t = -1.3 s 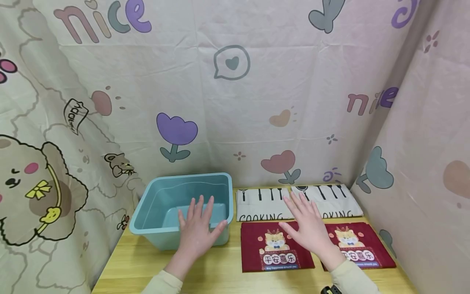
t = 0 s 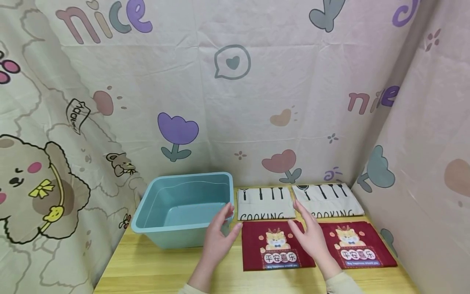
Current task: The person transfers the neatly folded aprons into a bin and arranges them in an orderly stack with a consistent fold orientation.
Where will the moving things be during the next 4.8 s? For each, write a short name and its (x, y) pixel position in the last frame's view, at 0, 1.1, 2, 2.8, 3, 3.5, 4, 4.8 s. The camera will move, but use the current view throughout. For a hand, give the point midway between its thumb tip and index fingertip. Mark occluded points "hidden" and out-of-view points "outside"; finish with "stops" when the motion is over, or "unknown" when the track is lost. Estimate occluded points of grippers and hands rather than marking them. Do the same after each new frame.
left hand: (232, 215) (239, 233) (235, 240) (237, 242) stops
right hand: (290, 214) (297, 223) (306, 234) (305, 235) (305, 235) (305, 236) stops

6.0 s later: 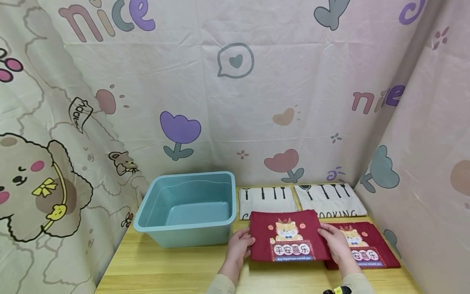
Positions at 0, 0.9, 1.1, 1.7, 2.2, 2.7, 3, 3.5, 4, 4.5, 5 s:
red folded apron with cartoon dog: (289, 235) (296, 221) (294, 218) (279, 213) (262, 212) (248, 211) (239, 210) (230, 208) (218, 202) (210, 198) (202, 196)
left hand: (248, 235) (253, 220) (250, 217) (235, 211) (216, 210) (202, 209) (195, 207) (185, 206) (173, 203) (166, 196) (156, 195)
right hand: (316, 230) (324, 215) (323, 212) (311, 210) (295, 207) (280, 206) (272, 204) (261, 200) (250, 192) (241, 188) (232, 185)

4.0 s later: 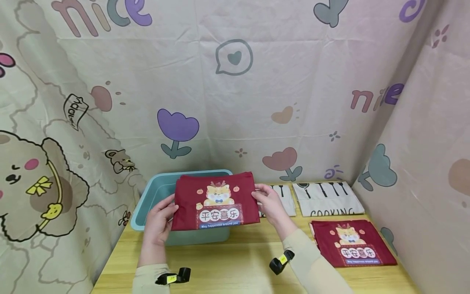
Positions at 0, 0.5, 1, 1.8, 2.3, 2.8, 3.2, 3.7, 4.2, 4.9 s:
red folded apron with cartoon dog: (217, 201) (208, 197) (200, 195) (191, 195) (189, 200) (195, 217) stops
left hand: (170, 201) (163, 195) (154, 194) (146, 194) (144, 196) (144, 197) (150, 195) (161, 197) (174, 204) (197, 210)
right hand: (248, 191) (239, 187) (231, 184) (222, 184) (222, 183) (226, 184) (227, 190) (235, 195) (257, 204) (296, 212)

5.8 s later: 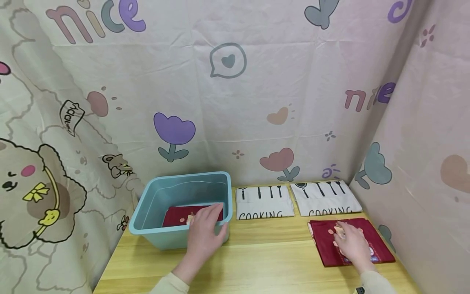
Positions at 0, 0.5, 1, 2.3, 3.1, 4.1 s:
red folded apron with cartoon dog: (351, 241) (351, 241) (350, 241) (319, 241) (301, 241) (300, 241)
left hand: (221, 217) (232, 220) (242, 222) (252, 230) (250, 233) (255, 235)
right hand: (335, 232) (342, 242) (341, 244) (308, 243) (291, 245) (321, 234)

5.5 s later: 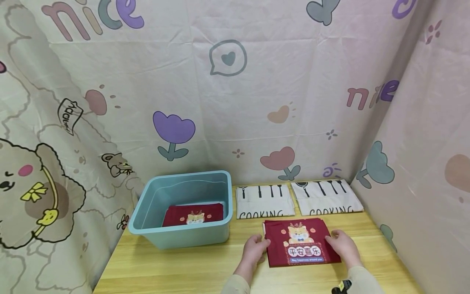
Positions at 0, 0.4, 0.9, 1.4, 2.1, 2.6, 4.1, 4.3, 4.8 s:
red folded apron with cartoon dog: (300, 242) (301, 242) (301, 241) (299, 243) (297, 243) (297, 236) (295, 212) (292, 211) (283, 207)
left hand: (261, 240) (261, 241) (260, 240) (261, 241) (260, 243) (259, 235) (252, 211) (248, 209) (238, 205)
right hand: (329, 238) (327, 238) (329, 239) (326, 238) (323, 237) (324, 230) (322, 207) (321, 205) (313, 201)

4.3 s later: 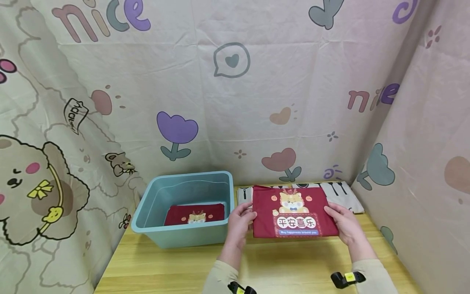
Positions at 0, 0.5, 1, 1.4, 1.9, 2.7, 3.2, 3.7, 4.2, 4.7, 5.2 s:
red folded apron with cartoon dog: (294, 211) (285, 208) (277, 204) (266, 202) (254, 203) (232, 202) (218, 202) (209, 200) (202, 198) (196, 198) (192, 198)
left hand: (250, 209) (240, 205) (230, 202) (220, 201) (208, 201) (187, 200) (173, 200) (164, 199) (157, 197) (151, 198) (147, 197)
right hand: (322, 206) (314, 201) (306, 198) (297, 196) (284, 196) (263, 195) (250, 193) (240, 192) (233, 189) (225, 189) (221, 190)

